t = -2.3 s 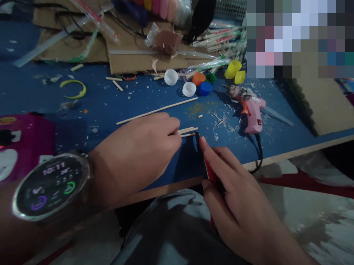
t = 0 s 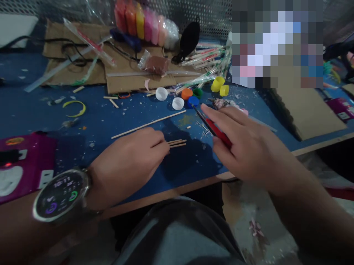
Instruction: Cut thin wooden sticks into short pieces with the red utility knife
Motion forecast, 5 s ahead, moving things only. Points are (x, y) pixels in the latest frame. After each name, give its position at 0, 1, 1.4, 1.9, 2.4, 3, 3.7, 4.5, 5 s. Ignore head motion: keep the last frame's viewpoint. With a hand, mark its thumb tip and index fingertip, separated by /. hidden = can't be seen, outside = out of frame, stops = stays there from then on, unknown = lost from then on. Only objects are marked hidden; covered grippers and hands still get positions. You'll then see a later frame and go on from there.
red utility knife: (216, 130) (191, 128) (189, 133) (188, 133) (187, 136) (187, 134) (189, 131) (190, 115) (186, 122)
short wooden stick: (177, 145) (176, 144) (176, 144) (174, 145) (172, 148) (171, 144) (167, 145) (166, 132) (155, 126)
short wooden stick: (174, 141) (170, 139) (170, 138) (169, 139) (168, 139) (160, 138) (158, 130) stops
left hand: (165, 149)/(166, 153) (155, 153)/(167, 154) (165, 144)/(164, 157) (160, 149)/(163, 155) (160, 147)/(158, 158) (149, 143)/(149, 155) (171, 148)/(173, 154) (164, 135)/(172, 150) (154, 130)/(163, 144)
right hand: (215, 137)/(197, 108) (189, 137)/(182, 132) (188, 137)/(178, 135) (186, 137)/(175, 134) (186, 140)/(174, 136) (189, 140)/(174, 134) (183, 140)/(174, 136) (174, 133)/(177, 133) (186, 121)/(164, 128)

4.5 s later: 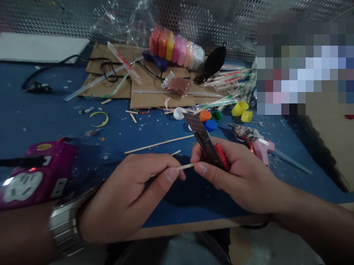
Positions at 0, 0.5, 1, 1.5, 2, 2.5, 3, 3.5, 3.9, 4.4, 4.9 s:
red utility knife: (211, 149) (206, 159) (199, 168) (200, 168) (200, 168) (202, 167) (202, 168) (199, 169) (199, 167) (200, 168) (201, 165)
short wooden stick: (183, 167) (172, 157) (164, 149) (162, 152) (162, 152) (163, 151) (163, 151) (160, 154) (157, 152) (157, 149) (156, 146)
left hand: (179, 167)/(185, 183) (170, 160)/(176, 176) (164, 156)/(170, 168) (167, 158)/(170, 169) (165, 160)/(170, 167) (166, 158)/(171, 166) (165, 158)/(172, 167) (175, 161)/(165, 176) (172, 159)/(161, 176) (164, 153)/(162, 175) (161, 147)/(155, 178)
right hand: (190, 166)/(193, 165) (206, 159)/(180, 158) (196, 178)/(174, 167) (198, 179)/(177, 167) (198, 177)/(178, 166) (200, 175)/(184, 172) (198, 179)/(185, 176) (194, 179)/(185, 176) (196, 179)/(188, 176) (197, 180)/(186, 173) (198, 177)/(189, 171)

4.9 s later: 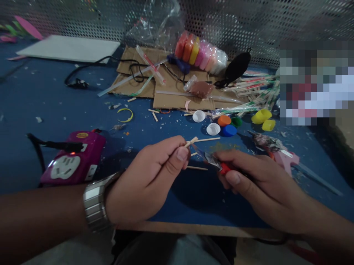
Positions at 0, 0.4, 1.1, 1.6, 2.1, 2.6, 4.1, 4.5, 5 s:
red utility knife: (222, 167) (223, 166) (224, 168) (225, 170) (223, 170) (225, 176) (225, 175) (227, 174) (228, 172)
short wooden stick: (189, 144) (187, 142) (190, 145) (195, 151) (197, 151) (201, 159) (196, 157) (197, 156) (189, 149)
left hand: (191, 145)/(180, 173) (188, 144)/(178, 174) (190, 148)/(182, 175) (196, 153)/(189, 177) (198, 157)/(190, 180) (199, 161)/(189, 186) (195, 163)/(187, 186) (194, 160)/(186, 188) (186, 152)/(183, 182)
right hand: (220, 179)/(210, 172) (221, 176)/(208, 166) (221, 178)/(208, 167) (221, 179)/(209, 171) (218, 181)/(209, 174) (219, 183)/(210, 177) (220, 184)/(212, 181) (223, 188)/(214, 183) (223, 182)/(215, 179)

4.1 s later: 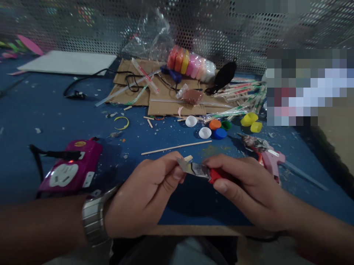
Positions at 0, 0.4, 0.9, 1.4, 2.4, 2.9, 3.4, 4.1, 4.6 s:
red utility knife: (213, 175) (214, 175) (215, 173) (214, 175) (211, 175) (213, 170) (217, 155) (214, 165) (212, 171)
short wooden stick: (186, 160) (186, 159) (178, 153) (184, 157) (188, 159) (186, 155) (159, 139) (173, 146) (175, 149)
left hand: (185, 166)/(179, 188) (183, 163)/(177, 189) (175, 156)/(174, 183) (179, 162)/(178, 182) (185, 166)/(184, 182) (181, 160)/(181, 179) (156, 146)/(160, 171) (175, 146)/(176, 173) (175, 148)/(175, 177)
right hand: (207, 184)/(202, 182) (210, 187)/(203, 183) (210, 182)/(204, 180) (208, 184)/(202, 181) (204, 182)/(199, 180) (207, 179)/(201, 179) (213, 157)/(205, 155) (207, 175)/(200, 161) (205, 181)/(197, 170)

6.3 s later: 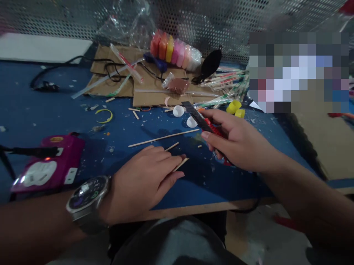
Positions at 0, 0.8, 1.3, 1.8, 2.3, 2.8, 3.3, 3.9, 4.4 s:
red utility knife: (210, 129) (218, 203) (209, 194) (207, 194) (206, 193) (205, 192) (204, 195) (204, 196) (202, 191)
short wooden stick: (180, 164) (184, 173) (187, 170) stops
left hand: (181, 171)/(183, 168) (182, 177)/(182, 176) (181, 175)/(181, 181) (184, 184)/(179, 189) (189, 186)/(178, 184) (198, 198)/(177, 182) (191, 191)/(179, 182) (187, 200)/(178, 184) (172, 184)/(178, 184)
right hand: (202, 133)/(191, 117) (220, 201)/(214, 168) (211, 199)/(196, 174) (210, 198)/(195, 173) (207, 196)/(193, 172) (207, 195)/(193, 169) (204, 197)/(191, 172) (207, 202)/(191, 177) (205, 197)/(190, 171)

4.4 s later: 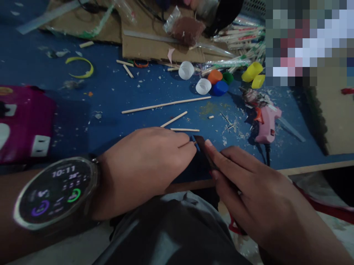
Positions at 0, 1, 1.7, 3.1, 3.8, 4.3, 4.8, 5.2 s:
red utility knife: (213, 165) (212, 162) (214, 165) (219, 172) stops
left hand: (176, 159)/(183, 159) (197, 178)/(183, 159) (188, 169)/(183, 158) (195, 176)/(183, 157) (204, 176)/(183, 154) (200, 180)/(182, 154) (197, 179)/(181, 155) (196, 177)/(180, 156)
right hand: (216, 171)/(198, 144) (215, 163)/(195, 143) (219, 170)/(198, 147) (221, 177)/(202, 151) stops

